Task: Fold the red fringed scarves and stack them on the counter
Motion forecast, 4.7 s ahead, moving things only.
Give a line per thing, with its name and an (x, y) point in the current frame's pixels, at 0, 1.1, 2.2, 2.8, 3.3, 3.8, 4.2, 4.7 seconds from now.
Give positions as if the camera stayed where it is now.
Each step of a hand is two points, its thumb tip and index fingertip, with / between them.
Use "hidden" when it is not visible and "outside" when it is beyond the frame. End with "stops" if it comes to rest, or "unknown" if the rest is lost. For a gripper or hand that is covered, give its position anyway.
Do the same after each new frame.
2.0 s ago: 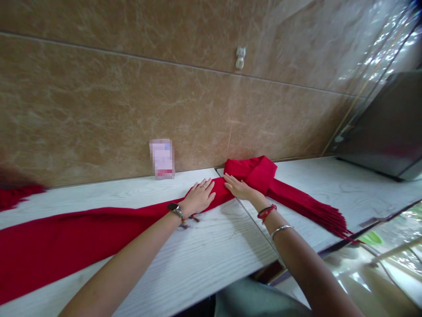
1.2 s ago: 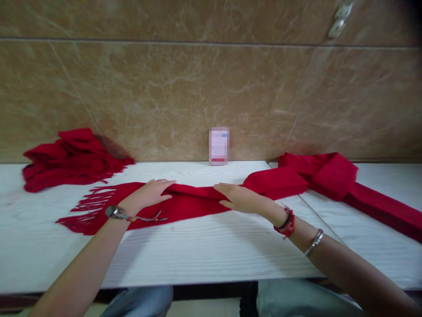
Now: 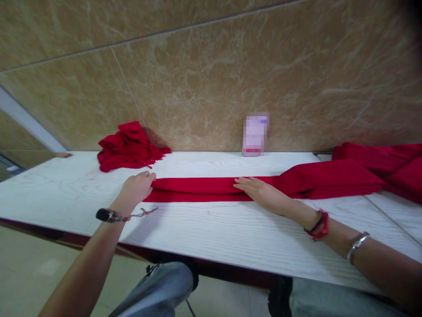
red fringed scarf: (228, 188) (231, 191) (249, 184) (248, 179) (245, 182) (244, 187) (236, 184) (242, 184)
right hand: (247, 191)/(232, 187) (245, 198)/(231, 195) (289, 191)/(270, 183) (284, 180)/(274, 176) (279, 185)/(279, 188) (268, 193)/(252, 187) (247, 193)/(235, 190) (203, 200)/(196, 188)

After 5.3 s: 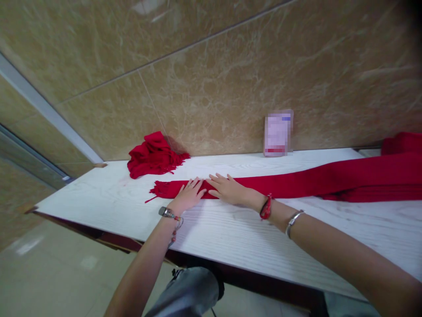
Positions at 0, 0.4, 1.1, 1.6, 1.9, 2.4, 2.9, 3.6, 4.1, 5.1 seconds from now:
red fringed scarf: (274, 186) (274, 186) (273, 185) (274, 186) (274, 185) (277, 186) (275, 186) (274, 186) (274, 185) (254, 184)
left hand: (205, 190)/(204, 181) (168, 193)/(174, 192) (164, 193)/(173, 191) (185, 195)/(191, 186) (169, 193)/(182, 187) (178, 191)/(184, 185) (174, 192)/(182, 189) (180, 201)/(185, 193) (195, 186)/(195, 177) (237, 187)/(237, 176)
right hand: (210, 193)/(206, 182) (209, 197)/(206, 186) (216, 196)/(204, 194) (212, 200)/(204, 192) (211, 200)/(204, 193) (209, 197)/(204, 189) (196, 190)/(194, 192) (194, 200)/(189, 193) (207, 191)/(206, 180) (268, 188)/(261, 177)

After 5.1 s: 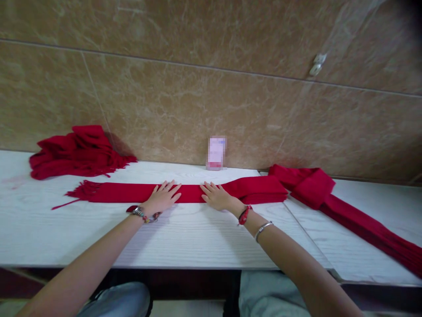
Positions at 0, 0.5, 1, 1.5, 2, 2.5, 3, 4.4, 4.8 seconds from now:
red fringed scarf: (194, 194) (198, 192) (208, 192) (206, 192) (200, 193) stops
left hand: (179, 196)/(181, 186) (178, 195)/(180, 187) (202, 192)/(203, 181) (203, 197)/(204, 186) (189, 195)/(188, 185) (192, 198)/(192, 188) (194, 201)/(196, 190) (201, 189)/(203, 188) (204, 188)/(206, 187)
right hand: (204, 197)/(201, 188) (262, 188)/(254, 184) (224, 190)/(220, 179) (210, 205)/(207, 192) (207, 208)/(204, 194) (204, 205)/(202, 192) (207, 206)/(202, 193) (206, 202)/(206, 205) (206, 199)/(207, 202)

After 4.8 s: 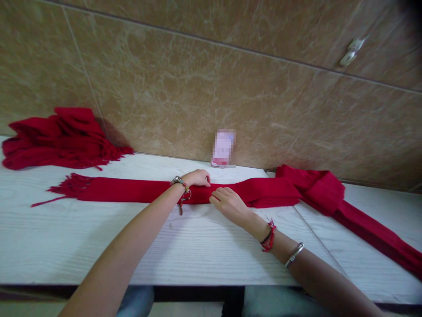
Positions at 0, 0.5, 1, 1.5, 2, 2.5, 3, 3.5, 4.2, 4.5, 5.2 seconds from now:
red fringed scarf: (201, 195) (198, 194) (195, 193) (230, 165) (265, 192) (259, 188) (264, 189) (262, 189) (265, 188) (265, 187) (249, 189)
left hand: (208, 186)/(209, 186) (202, 185)/(201, 187) (201, 184)/(202, 185) (236, 151)/(236, 149) (282, 181)/(277, 163) (242, 179)/(258, 172) (266, 191)/(264, 180) (245, 183)/(260, 175) (259, 196)/(263, 185) (264, 190)/(264, 187) (277, 200)/(270, 179)
right hand: (212, 200)/(213, 203) (210, 199)/(209, 202) (206, 199)/(205, 201) (249, 167)/(236, 156) (298, 182)/(284, 171) (299, 185)/(283, 173) (293, 188)/(280, 179) (297, 189)/(281, 179) (298, 191)/(282, 179) (294, 185)/(285, 175) (279, 178)/(270, 170)

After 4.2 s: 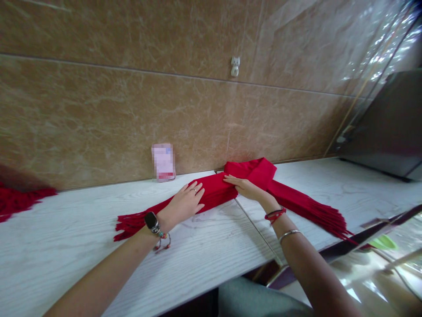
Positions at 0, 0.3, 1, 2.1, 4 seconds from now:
red fringed scarf: (208, 193) (207, 192) (198, 197) (162, 204) (167, 204)
left hand: (200, 203)/(204, 190) (202, 197)/(205, 193) (219, 201)/(213, 182) (183, 206)/(183, 189) (105, 230)/(121, 224)
right hand: (237, 186)/(222, 179) (230, 183)/(225, 175) (222, 179)/(215, 173) (204, 186)/(198, 186) unknown

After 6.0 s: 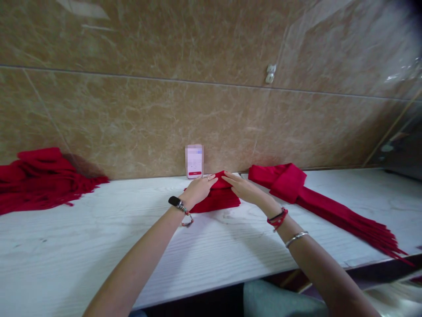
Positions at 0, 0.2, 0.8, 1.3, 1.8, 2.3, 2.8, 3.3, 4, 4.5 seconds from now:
red fringed scarf: (214, 195) (213, 195) (208, 192) (192, 198) stops
left hand: (208, 185)/(218, 179) (204, 184)/(216, 179) (179, 178)/(193, 178) (158, 210)/(166, 196) (205, 207)/(206, 192) (214, 196)/(216, 187) (213, 196)/(215, 187) (211, 196)/(209, 184) (204, 202)/(201, 185) (152, 204)/(155, 201)
right hand: (234, 186)/(220, 180) (232, 185)/(220, 180) (220, 194)/(217, 178) (217, 199)/(213, 185) (226, 201)/(227, 185) (225, 182)/(222, 182) (227, 181)/(225, 181) (228, 182)/(226, 180) (224, 193)/(218, 184) (159, 216)/(159, 213)

